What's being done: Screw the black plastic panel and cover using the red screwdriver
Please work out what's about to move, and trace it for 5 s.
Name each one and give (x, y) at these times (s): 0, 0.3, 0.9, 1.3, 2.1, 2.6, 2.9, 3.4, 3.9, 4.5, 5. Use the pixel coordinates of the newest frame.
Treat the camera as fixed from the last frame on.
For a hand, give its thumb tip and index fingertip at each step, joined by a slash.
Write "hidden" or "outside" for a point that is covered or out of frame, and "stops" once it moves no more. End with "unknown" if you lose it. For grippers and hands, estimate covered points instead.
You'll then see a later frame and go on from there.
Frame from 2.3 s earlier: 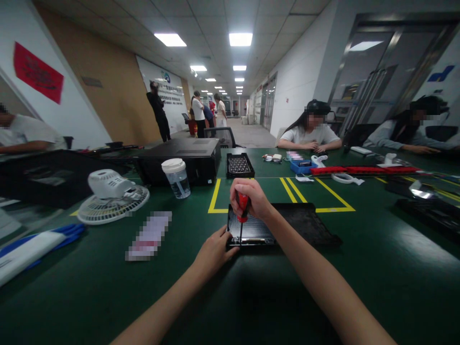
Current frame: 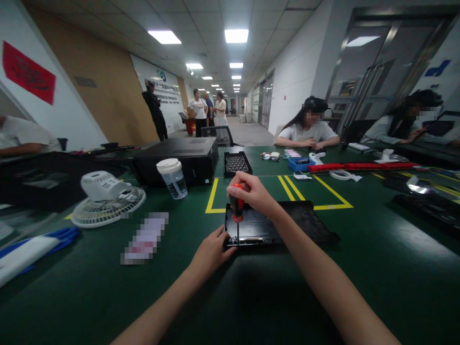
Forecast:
right hand: (228, 190)/(235, 191) (227, 189)/(237, 191) (226, 189)/(239, 189) (226, 187)/(237, 187) (231, 180)/(225, 191) (234, 181)/(226, 193) (232, 183)/(228, 191) (230, 184)/(233, 192) (229, 186)/(233, 190) (228, 189)/(237, 190) (228, 189)/(240, 192)

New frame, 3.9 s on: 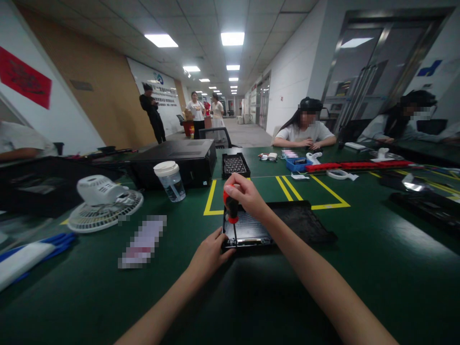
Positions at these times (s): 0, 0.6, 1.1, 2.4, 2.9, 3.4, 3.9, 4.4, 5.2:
right hand: (225, 188)/(229, 192) (223, 191)/(233, 192) (224, 191)/(236, 193) (224, 189)/(240, 194) (222, 189)/(223, 193) (226, 193)/(212, 189) (230, 188)/(231, 195) (239, 182)/(230, 193) (236, 186)/(230, 191)

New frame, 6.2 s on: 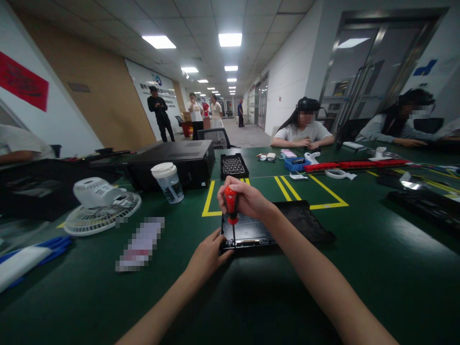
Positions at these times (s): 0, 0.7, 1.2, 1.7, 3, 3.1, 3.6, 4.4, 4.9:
right hand: (231, 187)/(230, 191) (230, 190)/(233, 191) (229, 189)/(234, 191) (226, 192)/(233, 192) (223, 193)/(237, 192) (222, 193)/(237, 192) (221, 192)/(237, 191) (220, 191)/(235, 190) (220, 188)/(220, 195)

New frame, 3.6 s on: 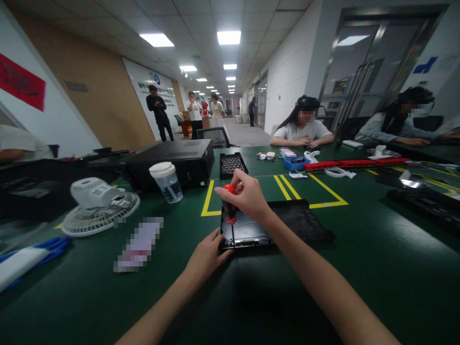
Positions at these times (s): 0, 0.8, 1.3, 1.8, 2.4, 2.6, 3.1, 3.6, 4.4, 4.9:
right hand: (219, 191)/(235, 191) (218, 191)/(234, 189) (218, 188)/(219, 195) (218, 186)/(219, 197) (217, 192)/(220, 202) (219, 190)/(220, 201) (228, 183)/(220, 196) (228, 184)/(223, 196) stops

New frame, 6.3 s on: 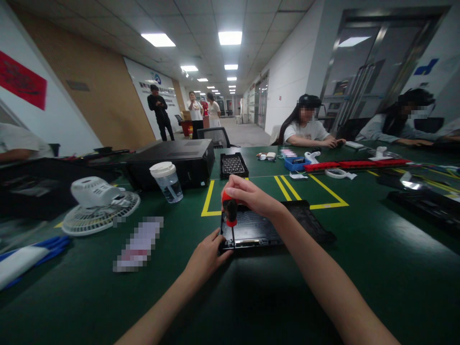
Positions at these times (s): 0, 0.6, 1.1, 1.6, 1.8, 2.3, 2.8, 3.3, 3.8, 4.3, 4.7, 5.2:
right hand: (227, 191)/(232, 194) (223, 194)/(230, 197) (221, 195)/(232, 197) (221, 194)/(236, 195) (220, 192)/(237, 195) (219, 190)/(238, 195) (216, 192)/(237, 195) (217, 191)/(237, 195) (218, 191)/(229, 189) (221, 191)/(207, 192) (223, 191)/(216, 193) (220, 192)/(225, 199)

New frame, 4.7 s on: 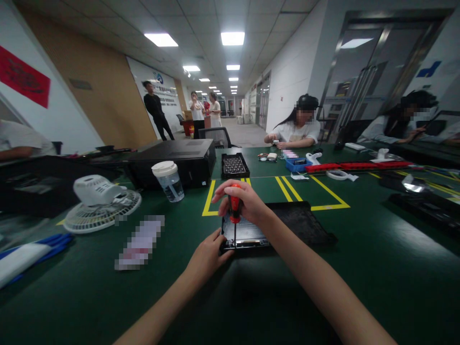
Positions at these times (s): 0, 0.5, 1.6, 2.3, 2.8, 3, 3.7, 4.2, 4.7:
right hand: (225, 191)/(218, 193) (223, 192)/(227, 199) (232, 184)/(226, 196) (231, 186)/(225, 197) (231, 187)/(227, 196) (231, 188)/(229, 196) (230, 192)/(232, 195) (227, 195)/(231, 196) (224, 197)/(231, 198)

